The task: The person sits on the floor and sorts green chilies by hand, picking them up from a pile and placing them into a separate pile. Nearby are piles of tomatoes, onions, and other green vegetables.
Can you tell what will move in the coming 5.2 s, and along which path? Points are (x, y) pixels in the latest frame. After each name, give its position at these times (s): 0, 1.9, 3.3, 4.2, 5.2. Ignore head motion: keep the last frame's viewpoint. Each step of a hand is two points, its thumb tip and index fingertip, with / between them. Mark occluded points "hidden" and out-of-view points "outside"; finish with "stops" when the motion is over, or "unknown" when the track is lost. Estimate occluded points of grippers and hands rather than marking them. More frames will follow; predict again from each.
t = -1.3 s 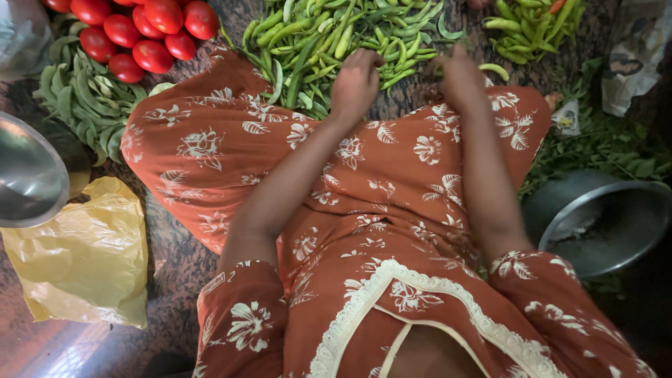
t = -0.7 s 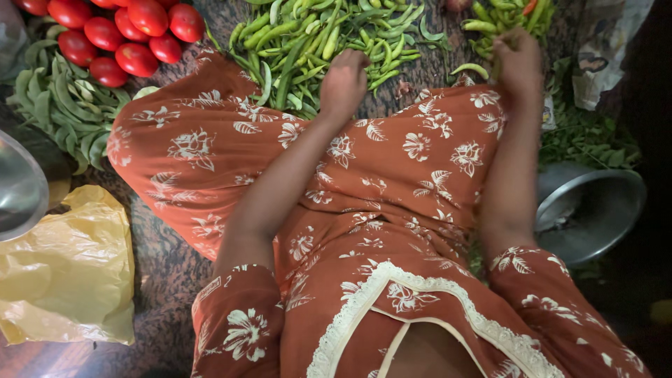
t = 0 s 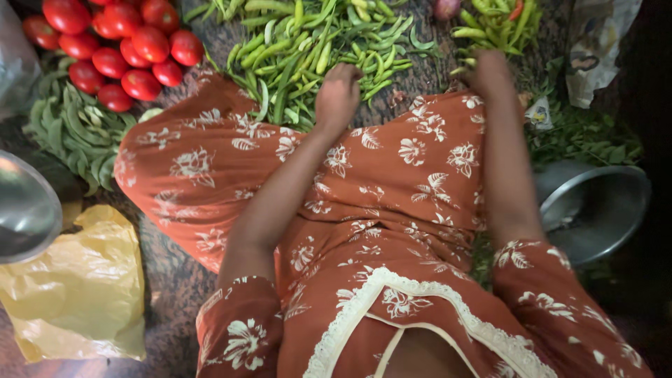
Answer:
handful of green chilies: hidden hidden (404, 61) (387, 80) (388, 88)
right hand: (466, 74)/(474, 58) outside (413, 62)/(412, 55) (369, 84)/(379, 79) (385, 99)/(382, 80)

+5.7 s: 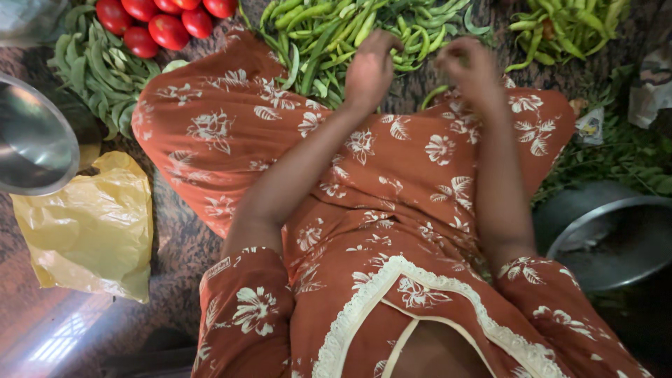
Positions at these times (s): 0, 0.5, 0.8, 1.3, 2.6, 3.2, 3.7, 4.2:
handful of green chilies: (458, 60) (453, 62) (450, 63) (457, 86) (442, 80) (427, 12) (476, 62) hidden
left hand: (385, 54)/(397, 48) (390, 53)/(399, 47) (391, 50)/(400, 44) (366, 22)/(378, 17) (349, 15)/(359, 10) (354, 14)/(361, 10) (356, 16)/(364, 12) (355, 22)/(363, 17)
right hand: (444, 64)/(445, 58) (433, 85)/(450, 98) (435, 71)/(443, 72) (436, 47)/(441, 51) (437, 30)/(433, 31) (409, 18)/(417, 16) (488, 15)/(481, 21) outside

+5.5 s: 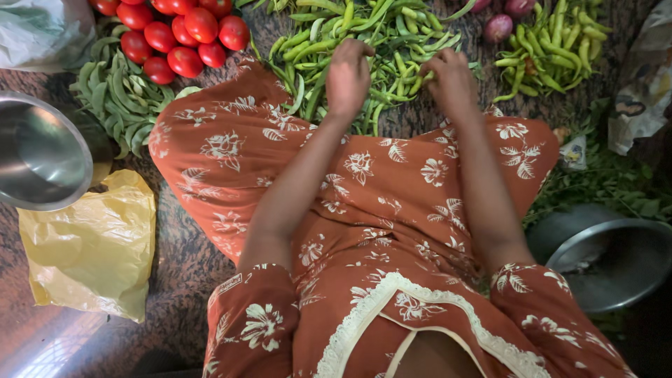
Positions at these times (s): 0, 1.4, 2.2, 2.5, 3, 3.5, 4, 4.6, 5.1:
handful of green chilies: (427, 77) hidden (432, 78) (426, 73) (435, 59) (441, 52) (445, 50) (444, 78) (461, 76)
right hand: (427, 83)/(422, 76) (429, 91)/(420, 85) (426, 86)/(418, 81) (419, 76)/(423, 65) (440, 72)/(444, 63) (448, 62)/(453, 50) (459, 55)/(471, 53) (428, 92)/(435, 77) (447, 82)/(451, 74)

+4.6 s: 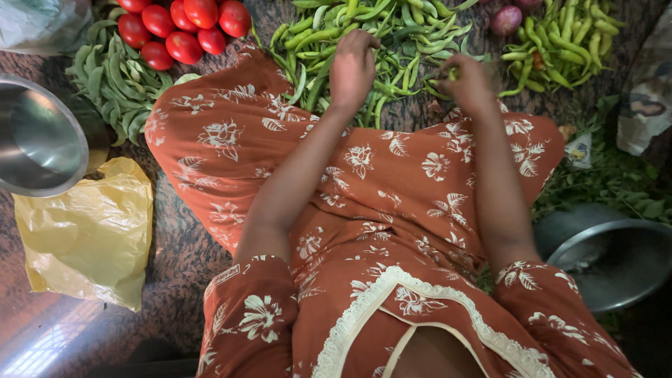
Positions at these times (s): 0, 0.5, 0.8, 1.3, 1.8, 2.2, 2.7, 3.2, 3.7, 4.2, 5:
handful of green chilies: (452, 73) (469, 73) (464, 88) (452, 77) (440, 65) (459, 88) (572, 25) hidden hidden hidden hidden
right hand: (435, 87)/(442, 73) (455, 78)/(458, 70) (444, 70)/(443, 67) (415, 93)/(403, 86) (432, 69)/(434, 62) (448, 65)/(443, 52) (567, 38)/(607, 9) (520, 40)/(519, 23) (463, 43)/(453, 30) (621, 33)/(642, 26) (479, 20)/(480, 10)

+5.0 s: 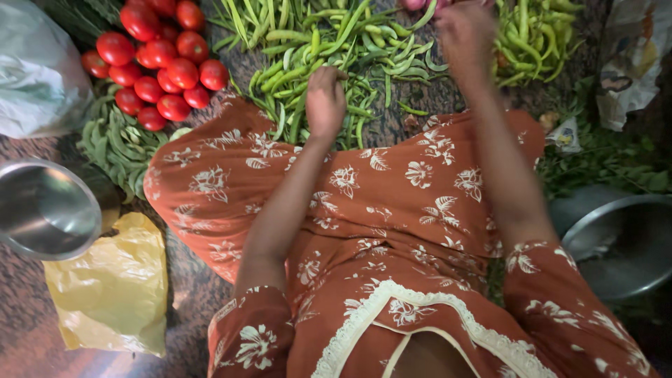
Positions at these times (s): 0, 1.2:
right hand: (442, 28)/(441, 19) (599, 19)/(609, 9)

